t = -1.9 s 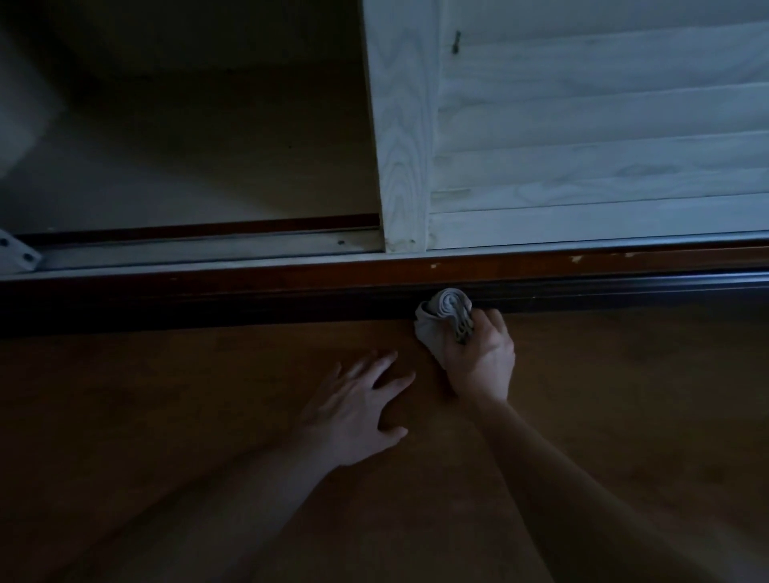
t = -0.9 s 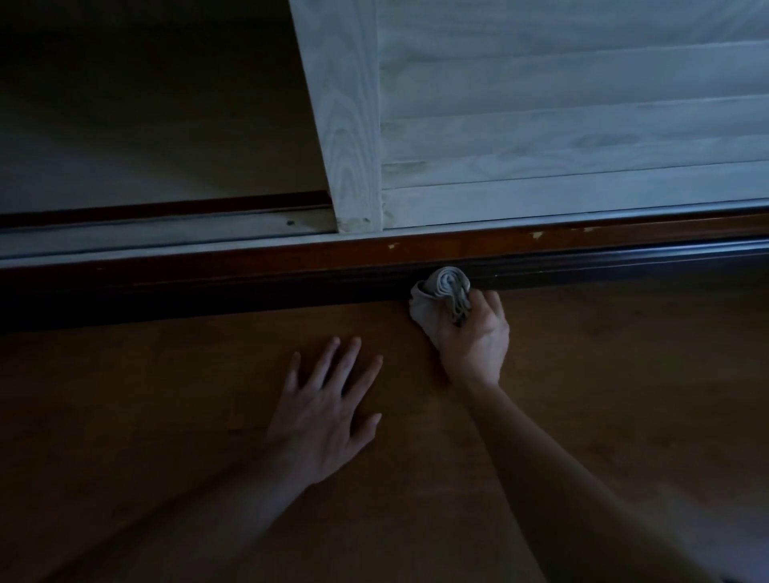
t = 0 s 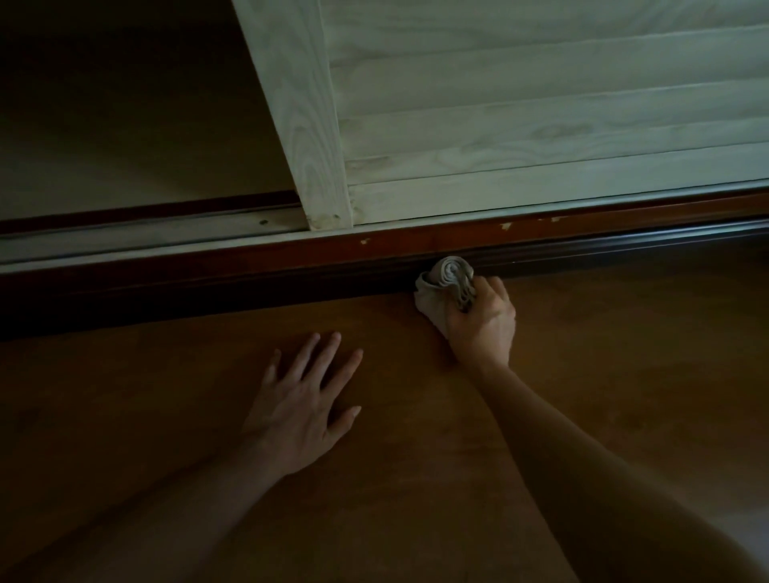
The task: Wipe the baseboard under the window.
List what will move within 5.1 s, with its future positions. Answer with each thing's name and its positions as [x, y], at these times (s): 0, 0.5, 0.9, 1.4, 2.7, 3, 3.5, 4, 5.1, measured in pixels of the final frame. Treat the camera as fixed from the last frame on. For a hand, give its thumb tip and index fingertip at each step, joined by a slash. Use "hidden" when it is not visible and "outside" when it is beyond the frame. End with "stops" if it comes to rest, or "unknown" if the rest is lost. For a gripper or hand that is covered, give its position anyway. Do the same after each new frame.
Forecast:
rolled grey cloth: [443, 287] [486, 282] [494, 282] [497, 281] [493, 281] [517, 279] [514, 277] [540, 274] [602, 268]
left hand: [363, 410]/[362, 349] [361, 408]/[362, 348] [362, 407]/[362, 350] [360, 405]/[361, 349] [483, 381]/[469, 335] [486, 371]/[475, 327] [484, 365]/[476, 325] [485, 366]/[475, 330] [484, 369]/[474, 333]
right hand: [454, 300]/[466, 297] [496, 291]/[507, 289] [504, 290]/[515, 290] [506, 296]/[514, 294] [501, 287]/[508, 286] [527, 293]/[535, 289] [521, 281]/[529, 287] [549, 287]/[557, 284] [611, 280]/[618, 281]

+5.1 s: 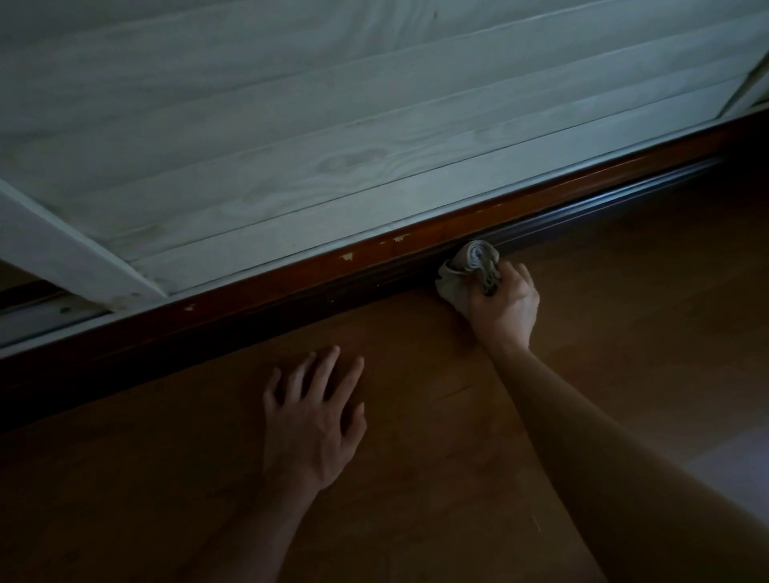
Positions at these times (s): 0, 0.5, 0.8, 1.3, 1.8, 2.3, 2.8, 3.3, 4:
rolled grey cloth: [467, 272] [510, 257] [508, 257] [401, 294] [369, 305] [451, 276] [513, 256] [547, 245] [552, 243]
left hand: [362, 407]/[354, 366] [366, 403]/[359, 353] [364, 407]/[358, 359] [359, 407]/[353, 368] [347, 412]/[347, 375] [468, 386]/[457, 346] [525, 346]/[503, 308] stops
right hand: [478, 283]/[485, 282] [520, 269]/[529, 257] [518, 267]/[527, 261] [395, 306]/[418, 301] [373, 314]/[387, 308] [454, 285]/[467, 280] [529, 267]/[534, 265] [558, 255]/[565, 257] [557, 243]/[565, 251]

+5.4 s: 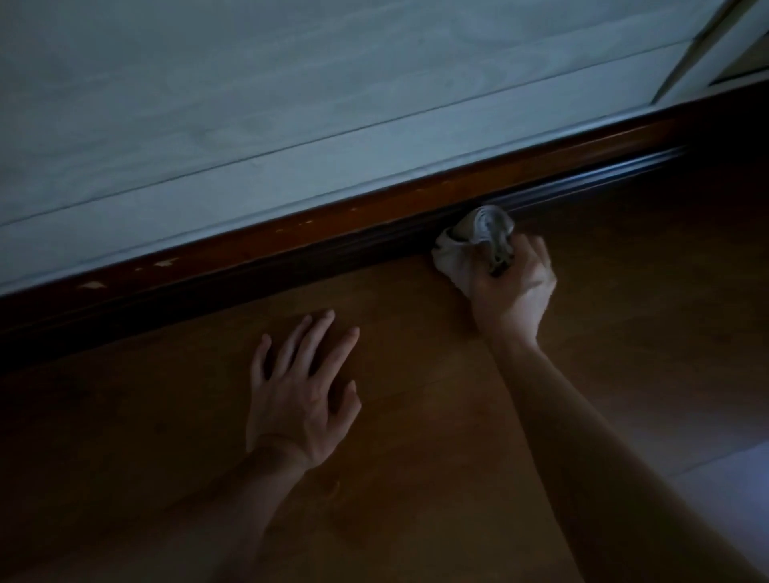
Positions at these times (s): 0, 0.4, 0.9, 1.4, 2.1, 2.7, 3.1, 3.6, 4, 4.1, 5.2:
rolled grey cloth: [473, 244] [471, 241] [523, 226] [367, 272] [556, 230] [587, 208] [628, 198] [588, 209] [657, 188] [663, 186] [597, 206]
left hand: [352, 383]/[350, 332] [352, 379]/[352, 331] [354, 379]/[353, 331] [346, 383]/[344, 337] [478, 323]/[466, 276] [520, 319]/[511, 269] stops
right hand: [484, 257]/[495, 256] [482, 256]/[493, 250] [533, 236]/[543, 233] [356, 287]/[385, 272] [565, 238]/[566, 235] [587, 215]/[603, 212] [637, 207]/[645, 208] [593, 215]/[600, 216] [668, 192]/[676, 193] [676, 190]/[684, 190] [596, 212]/[613, 210]

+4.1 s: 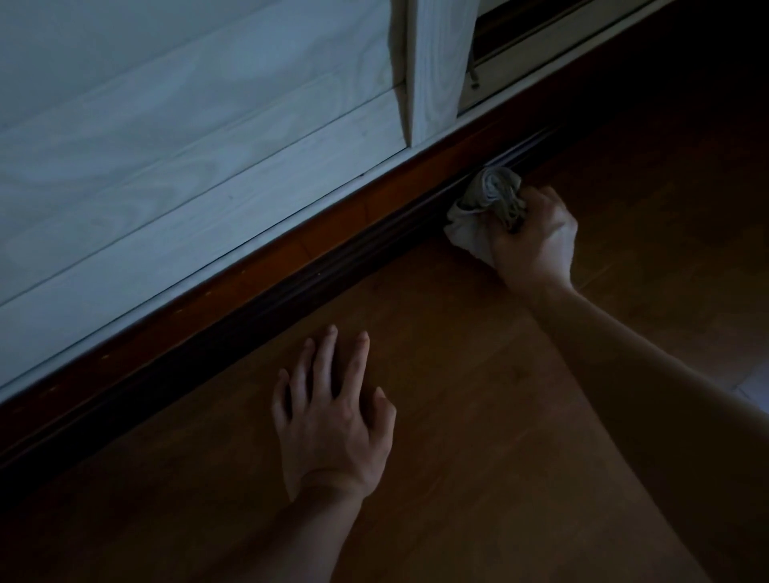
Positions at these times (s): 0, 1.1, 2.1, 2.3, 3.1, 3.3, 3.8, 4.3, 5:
rolled grey cloth: [483, 208] [416, 252] [476, 216] [493, 203] [481, 211] [503, 196] [515, 186] [526, 182] [570, 156]
left hand: [381, 391]/[361, 336] [378, 392]/[359, 336] [378, 392]/[359, 340] [378, 391]/[363, 338] [509, 331]/[485, 292] [509, 328]/[480, 288] [511, 329]/[479, 289] [514, 328]/[482, 287] [511, 332]/[474, 295]
right hand: [493, 210]/[506, 206] [413, 260]/[436, 249] [488, 217]/[501, 204] [509, 205]/[522, 197] [493, 214]/[501, 205] [520, 203]/[528, 197] [532, 187]/[539, 184] [538, 183]/[549, 183] [581, 160]/[592, 166]

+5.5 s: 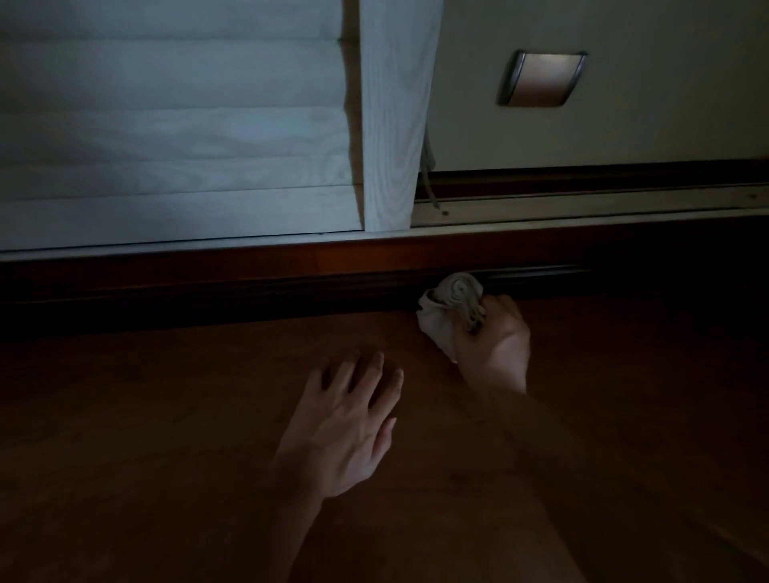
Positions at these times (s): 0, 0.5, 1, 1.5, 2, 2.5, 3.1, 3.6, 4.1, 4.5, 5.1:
rolled grey cloth: [451, 309] [541, 302] [516, 302] [562, 297] [611, 291] [601, 294] [514, 298] [646, 289] [622, 293] [657, 291] [688, 291]
left hand: [392, 423]/[389, 379] [443, 405]/[441, 366] [483, 397]/[473, 357] [480, 398]/[467, 358] [480, 395]/[465, 358] [488, 396]/[486, 346] [485, 397]/[469, 360] [566, 382]/[554, 346] stops
right hand: [459, 314]/[472, 317] [553, 311]/[562, 318] [521, 311]/[535, 315] [571, 306]/[581, 310] [626, 305]/[630, 308] [609, 308]/[614, 312] [511, 310]/[529, 310] [657, 304]/[664, 305] [633, 300]/[638, 303] [669, 299]/[673, 301] [699, 296]/[703, 301]

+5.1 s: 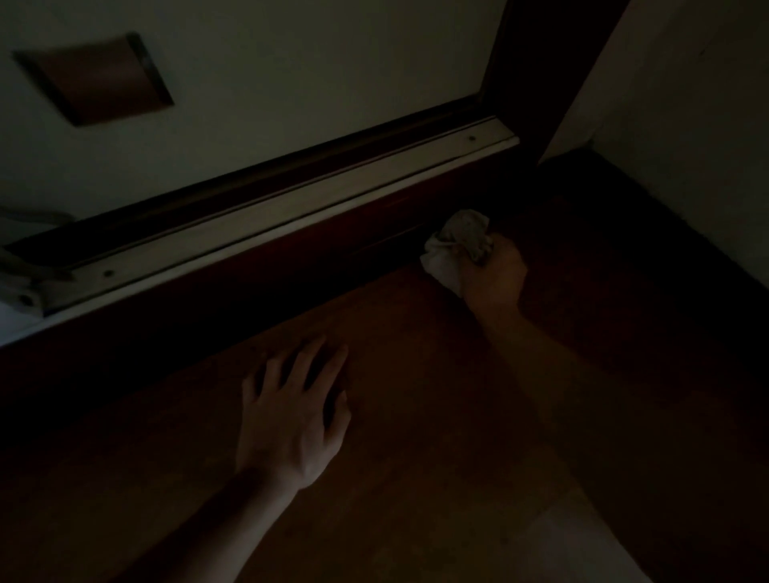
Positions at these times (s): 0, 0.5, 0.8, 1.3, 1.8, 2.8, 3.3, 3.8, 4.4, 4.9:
rolled grey cloth: [457, 246] [442, 253] [498, 228] [415, 267] [504, 222] [531, 212] [454, 246] [589, 220] [652, 261] [637, 242]
left hand: [344, 396]/[337, 357] [345, 397]/[337, 358] [345, 397]/[337, 358] [346, 398]/[340, 358] [446, 378]/[454, 330] [456, 377]/[463, 337] [451, 372]/[456, 350] [488, 360]/[503, 320] [488, 365]/[498, 327] [496, 369]/[506, 330]
right hand: [464, 250]/[473, 252] [448, 254]/[458, 253] [507, 229]/[518, 232] [424, 274]/[431, 275] [515, 232]/[518, 233] [540, 213]/[542, 221] [457, 255]/[462, 257] [599, 230]/[592, 244] [670, 265]/[659, 284] [649, 246]/[642, 270]

